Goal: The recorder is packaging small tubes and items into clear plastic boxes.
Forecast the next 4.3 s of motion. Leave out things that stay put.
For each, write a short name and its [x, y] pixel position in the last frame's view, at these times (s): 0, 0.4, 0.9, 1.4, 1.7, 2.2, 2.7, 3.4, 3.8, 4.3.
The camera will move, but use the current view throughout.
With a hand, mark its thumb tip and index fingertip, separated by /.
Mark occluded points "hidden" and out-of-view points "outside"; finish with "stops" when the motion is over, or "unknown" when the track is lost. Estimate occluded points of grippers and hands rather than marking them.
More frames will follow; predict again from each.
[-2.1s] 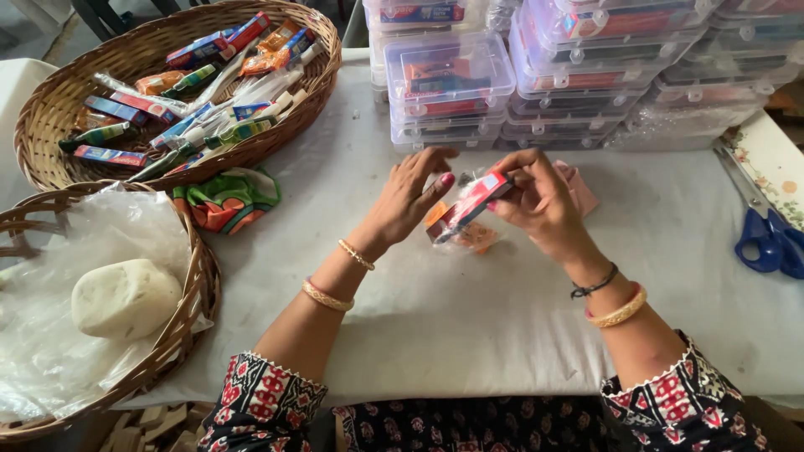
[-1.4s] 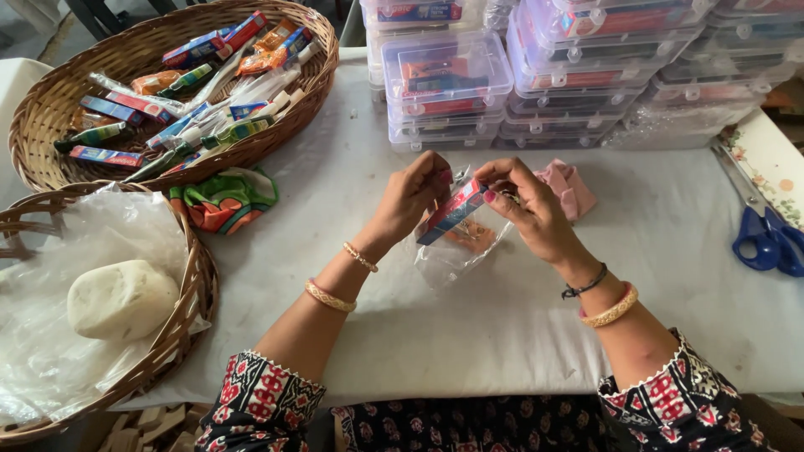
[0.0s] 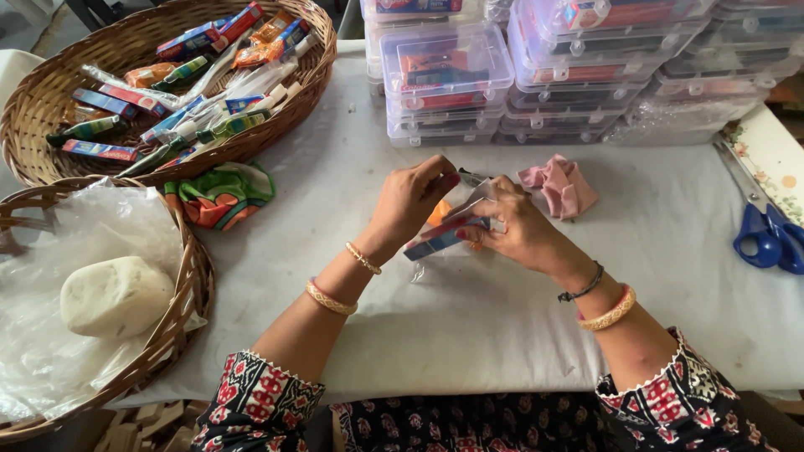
small clear plastic bag: [450, 229] [450, 227] [448, 227] [446, 227] [445, 226] [437, 222] [438, 214] stops
small dark green bottle: [477, 178] [477, 178] [477, 178] [477, 178] [477, 178] [477, 178] [491, 190] [506, 170] [503, 172] [511, 170]
left hand: [456, 180]/[449, 177] [455, 176]/[448, 173] [452, 174]/[446, 171] [452, 175]/[447, 170] [453, 175]/[447, 170] [442, 168]/[435, 165] [437, 170]/[435, 166] [442, 173]/[433, 171] stops
right hand: [462, 240]/[460, 218] [462, 237]/[458, 222] [461, 240]/[459, 225] [461, 244]/[459, 232] [464, 243]/[462, 230] [477, 213]/[482, 209] [496, 207]/[493, 172] [509, 181]/[537, 125] [508, 178]/[536, 128] [513, 171]/[540, 131]

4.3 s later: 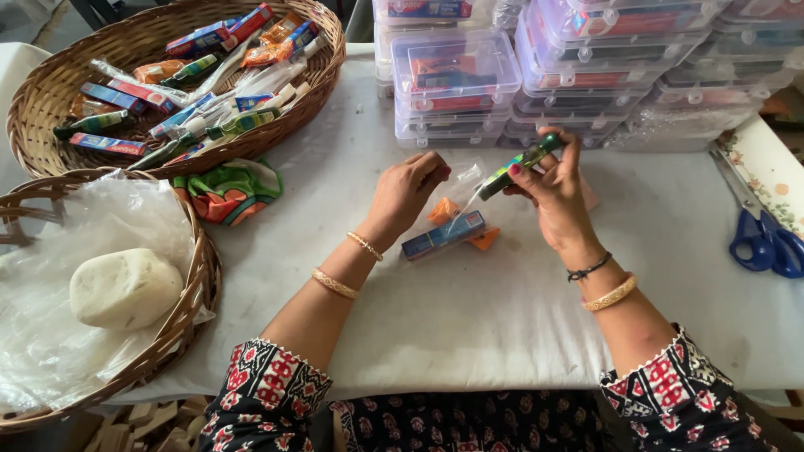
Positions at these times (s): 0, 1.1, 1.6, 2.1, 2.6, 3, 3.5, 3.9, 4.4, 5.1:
small dark green bottle: [516, 167] [495, 188] [433, 217] stops
orange tube: [464, 223] [464, 223] [464, 223] [464, 223] [464, 223] [471, 224] [520, 172] [505, 183] [462, 182] [418, 195]
left hand: [446, 173]/[438, 172] [451, 178]/[443, 177] [450, 176]/[442, 176] [447, 174]/[439, 174] [446, 173]/[439, 172] [442, 169]/[436, 169] [437, 174]/[435, 170] [435, 173]/[431, 170] [431, 175]/[429, 169] [426, 160]/[418, 163]
right hand: [515, 170]/[542, 132] [488, 188]/[517, 149] [471, 201]/[480, 193] [468, 207]/[472, 191] [490, 227]/[488, 205] [475, 253]/[468, 199] [545, 164]/[537, 153] [532, 173]/[522, 165] [488, 182]/[492, 167] [472, 197]/[453, 174]

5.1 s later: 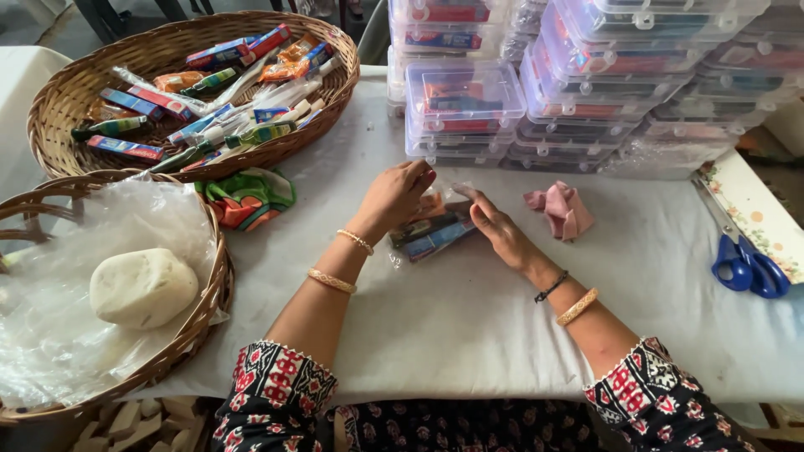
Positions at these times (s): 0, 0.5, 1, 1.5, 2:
red and blue toothpaste carton: [438, 240] [455, 238] hidden hidden hidden
small clear plastic bag: [432, 220] [424, 219] [416, 220] [411, 219] [408, 217]
orange tube: [425, 205] [394, 211] stops
left hand: [432, 173]/[424, 176] [469, 212]/[458, 207] [474, 230]/[465, 198] [480, 236]/[461, 189] [477, 236]/[464, 191]
right hand: [475, 208]/[456, 187] [473, 222]/[474, 197] [480, 237]/[476, 213] [484, 245]/[478, 213] [522, 215]/[526, 205]

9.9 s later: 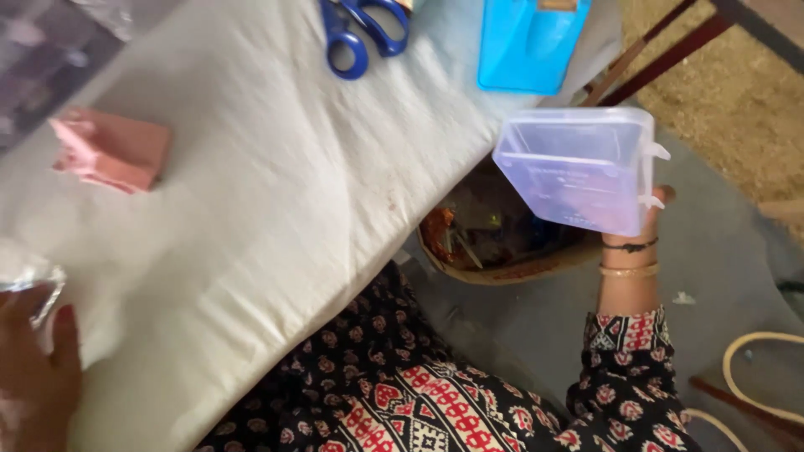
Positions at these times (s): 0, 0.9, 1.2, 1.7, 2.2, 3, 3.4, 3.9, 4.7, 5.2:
pink cloth: [111, 151] [111, 151] [161, 208] outside outside outside [66, 280] [39, 248] [97, 184] [23, 139]
empty clear plastic box: [578, 169] outside outside [84, 331] [137, 332] [108, 302] [160, 359] [13, 319] [6, 273] outside
right hand: [658, 188]/[616, 137] [93, 353]/[68, 308] [146, 220]/[120, 193] [19, 365]/outside [21, 370]/outside outside [40, 323]/[23, 284] [44, 291]/[44, 246] [70, 227]/[63, 172] [42, 244]/[5, 170]

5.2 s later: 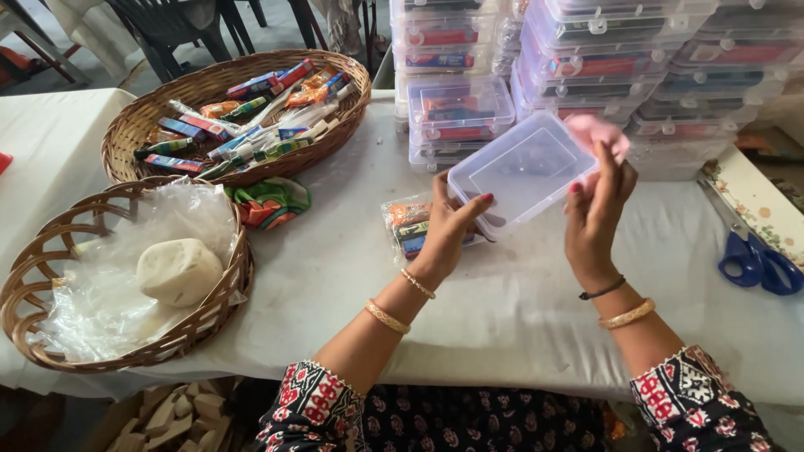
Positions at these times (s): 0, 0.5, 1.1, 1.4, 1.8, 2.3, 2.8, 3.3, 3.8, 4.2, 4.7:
pink cloth: [598, 141] [494, 213] [494, 187] [538, 168] [567, 174] [577, 180] [583, 172] [590, 172] [574, 169] [576, 165] [573, 171]
empty clear plastic box: [521, 173] [518, 179] [535, 224] [523, 219] [514, 193] [527, 191] [527, 189] [530, 190] [521, 195] [523, 191] [513, 203]
left hand: [486, 198]/[462, 171] [460, 193]/[457, 177] [499, 223]/[488, 181] [495, 222]/[488, 182] [488, 205]/[462, 155] [514, 243]/[505, 187] [491, 212]/[486, 178] [499, 223]/[489, 175] [503, 237]/[497, 175] [505, 233]/[493, 174] [464, 191]/[455, 162]
right hand: [567, 185]/[593, 148] [502, 246]/[479, 227] [498, 240]/[494, 197] [538, 196]/[538, 163] [572, 180]/[565, 167] [611, 162]/[580, 169] [591, 177]/[579, 160] [584, 184]/[580, 150] [568, 194]/[563, 175] [551, 214]/[562, 171] [551, 230]/[569, 148]

